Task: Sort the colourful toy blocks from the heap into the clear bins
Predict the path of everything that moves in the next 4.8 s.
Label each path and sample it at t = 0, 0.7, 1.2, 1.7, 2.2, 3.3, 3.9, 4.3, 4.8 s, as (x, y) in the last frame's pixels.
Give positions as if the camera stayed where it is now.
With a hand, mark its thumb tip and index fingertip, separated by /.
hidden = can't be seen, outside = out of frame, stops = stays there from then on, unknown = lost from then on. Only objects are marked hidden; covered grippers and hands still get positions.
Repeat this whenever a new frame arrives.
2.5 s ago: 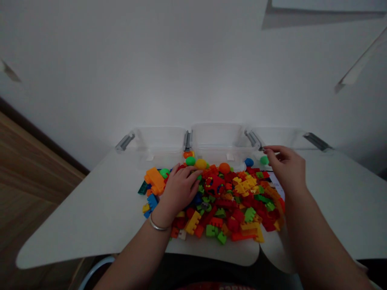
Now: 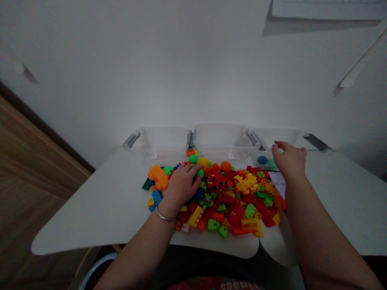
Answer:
orange plastic egg: (226, 167) (226, 167) (226, 166) (236, 157) (288, 142) hidden (297, 164) stops
round red toy with yellow markings: (217, 180) (217, 180) (217, 180) (217, 180) (217, 180) (217, 180) (216, 182) (218, 181) (274, 141)
right hand: (275, 147)/(275, 145) (227, 168)/(231, 164) (224, 168)/(230, 164) (235, 163)/(238, 152) (282, 147)/(297, 136) (260, 155)/(259, 146) (219, 193)/(216, 172) (220, 191)/(222, 186) (263, 153)/(276, 150)

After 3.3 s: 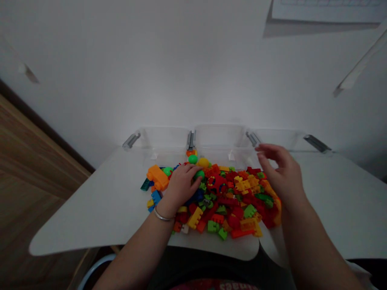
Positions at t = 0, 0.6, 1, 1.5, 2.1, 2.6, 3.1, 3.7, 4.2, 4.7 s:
round red toy with yellow markings: (217, 181) (216, 183) (218, 182) (274, 142) (279, 138) (269, 137) (232, 160) (236, 162) (272, 137) (265, 159)
right hand: (260, 156)/(258, 147) (219, 194)/(216, 173) (219, 192)/(221, 187) (263, 154)/(276, 151) (276, 147)/(276, 147) (263, 148)/(273, 146) (243, 159)/(229, 163) (248, 159)/(231, 165) (272, 141)/(280, 146) (275, 144)/(275, 151)

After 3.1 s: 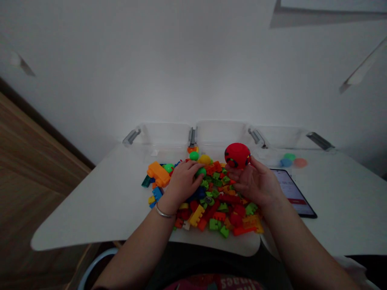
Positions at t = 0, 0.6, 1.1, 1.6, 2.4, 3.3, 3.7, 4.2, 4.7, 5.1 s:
round red toy with yellow markings: (237, 156) (241, 158) (277, 134) (270, 155) stops
green plastic egg: (201, 172) (201, 172) (201, 172) (201, 172) (201, 172) (205, 170) (264, 130) (270, 148) (263, 161) (263, 161)
left hand: (202, 175)/(205, 167) (202, 174)/(205, 167) (202, 174)/(202, 162) (202, 174)/(203, 163) (191, 172)/(197, 161) (195, 171)/(199, 167) (195, 171)/(199, 168) (195, 171)/(200, 166) (194, 170)/(197, 165) (191, 169)/(194, 165)
right hand: (246, 156)/(232, 160) (252, 156)/(233, 162) (275, 138)/(283, 143) (278, 141)/(278, 148) (206, 178)/(200, 166) (209, 175)/(202, 164) (259, 137)/(271, 125) (274, 143)/(273, 145) (279, 140)/(280, 135) (219, 161)/(209, 156)

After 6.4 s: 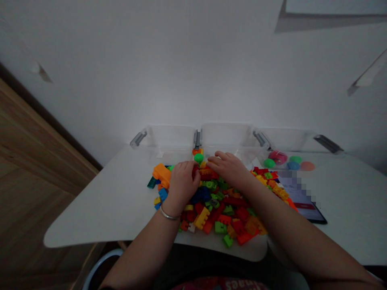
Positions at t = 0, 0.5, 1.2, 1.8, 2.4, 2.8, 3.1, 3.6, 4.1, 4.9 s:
yellow plastic egg: (208, 162) (209, 161) (273, 137) (272, 146) (270, 154) stops
green plastic egg: (198, 158) (198, 158) (198, 158) (198, 158) (198, 158) (198, 158) hidden hidden hidden (297, 139)
left hand: (196, 171)/(197, 167) (196, 171)/(198, 167) (196, 171)/(198, 167) (196, 171)/(198, 167) (191, 169)/(191, 165) (189, 169)/(187, 166) (189, 170)/(188, 168) (189, 170)/(188, 166) (189, 169)/(188, 164) (191, 169)/(191, 168)
right hand: (213, 169)/(208, 166) (213, 168)/(206, 165) (265, 146)/(276, 132) (284, 150)/(278, 151) (232, 158)/(227, 153) (198, 165)/(199, 165) (194, 164)/(195, 164) (196, 161)/(194, 158) (196, 160)/(195, 160) (291, 144)/(303, 137)

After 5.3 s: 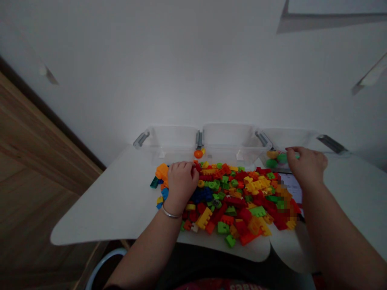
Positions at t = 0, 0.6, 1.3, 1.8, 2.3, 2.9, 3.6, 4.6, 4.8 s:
small orange toy piece: hidden hidden hidden hidden hidden (224, 186) (193, 150) (188, 156) (186, 158)
left hand: (194, 169)/(194, 168) (195, 170)/(195, 168) (195, 170)/(195, 166) (196, 172)/(198, 166) (202, 173)/(205, 166) (223, 195)/(224, 181) (191, 158)/(184, 154) (182, 146)/(182, 146) (183, 147)/(184, 147)
right hand: (289, 149)/(289, 152) (266, 164)/(263, 155) (239, 175)/(236, 168) (230, 174)/(222, 166) (233, 172)/(231, 166) (228, 186)/(222, 177) (256, 186)/(253, 178) (256, 187)/(251, 182) (258, 186)/(252, 181)

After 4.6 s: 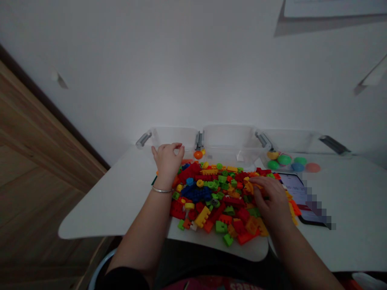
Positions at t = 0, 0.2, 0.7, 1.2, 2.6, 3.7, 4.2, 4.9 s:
long red toy piece: (190, 171) (190, 171) (190, 171) (190, 171) (196, 167) (183, 148) (180, 155) (180, 155)
left hand: (183, 147)/(182, 147) (183, 148)/(184, 148) (187, 163)/(189, 160) (182, 170)/(180, 168) (187, 165)/(190, 165) (179, 142)/(180, 143) (179, 141)/(181, 139) (178, 171)/(173, 165)

